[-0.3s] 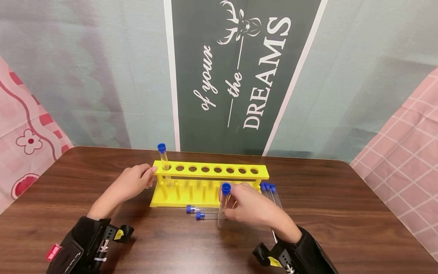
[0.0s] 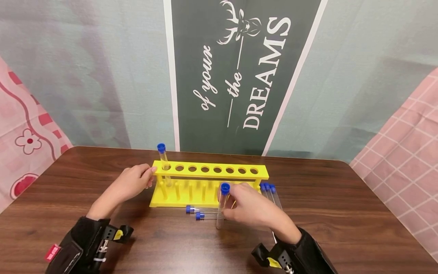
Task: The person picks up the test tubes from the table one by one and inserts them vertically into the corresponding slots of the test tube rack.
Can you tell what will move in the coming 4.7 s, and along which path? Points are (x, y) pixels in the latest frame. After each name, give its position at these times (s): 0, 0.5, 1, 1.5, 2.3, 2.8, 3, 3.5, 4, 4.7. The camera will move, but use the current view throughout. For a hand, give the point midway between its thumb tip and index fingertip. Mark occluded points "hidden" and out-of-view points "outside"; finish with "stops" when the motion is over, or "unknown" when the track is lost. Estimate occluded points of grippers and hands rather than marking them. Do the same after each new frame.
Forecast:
clear test tube with blue cap: (222, 205) (220, 205) (218, 205) (216, 204) (211, 194) (205, 184) (203, 181) (196, 172) (189, 162) (184, 155)
right hand: (227, 211) (225, 211) (223, 210) (220, 208) (214, 199) (207, 188) (204, 185) (199, 175) (192, 164) (187, 157)

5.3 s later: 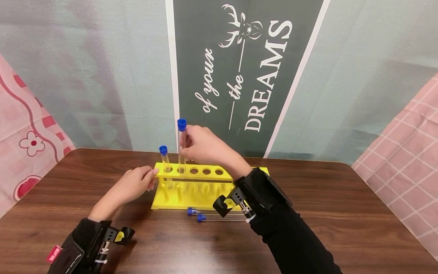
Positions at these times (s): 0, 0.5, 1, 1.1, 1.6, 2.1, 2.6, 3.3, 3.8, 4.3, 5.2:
clear test tube with blue cap: (182, 147) (182, 145) (181, 147) (181, 148) (181, 153) (182, 158) (182, 162) (181, 165) stops
right hand: (185, 150) (183, 147) (183, 148) (183, 149) (184, 153) (184, 160) (184, 164) (184, 167) stops

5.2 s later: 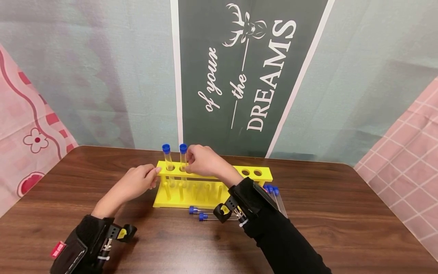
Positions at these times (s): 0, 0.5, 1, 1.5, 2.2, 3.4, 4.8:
right hand: (188, 168) (193, 167) (196, 174) (203, 185) (215, 200) (221, 213) (223, 218)

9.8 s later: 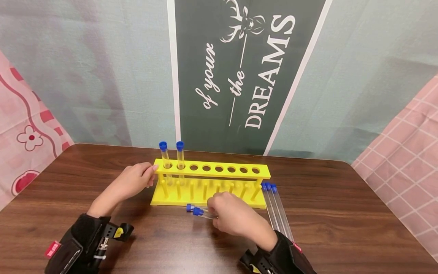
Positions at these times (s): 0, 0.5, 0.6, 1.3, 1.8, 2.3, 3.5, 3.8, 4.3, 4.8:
clear test tube with blue cap: (213, 217) (213, 212) (213, 212) (216, 209) (216, 209) (217, 209) (217, 206) stops
right hand: (219, 220) (215, 216) (216, 215) (217, 210) (217, 210) (219, 209) (222, 207) stops

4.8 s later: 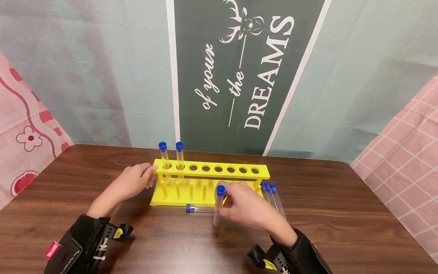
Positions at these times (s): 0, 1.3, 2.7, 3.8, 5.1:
clear test tube with blue cap: (218, 205) (216, 201) (214, 195) (208, 177) (203, 153)
right hand: (223, 209) (221, 205) (217, 198) (211, 179) (207, 155)

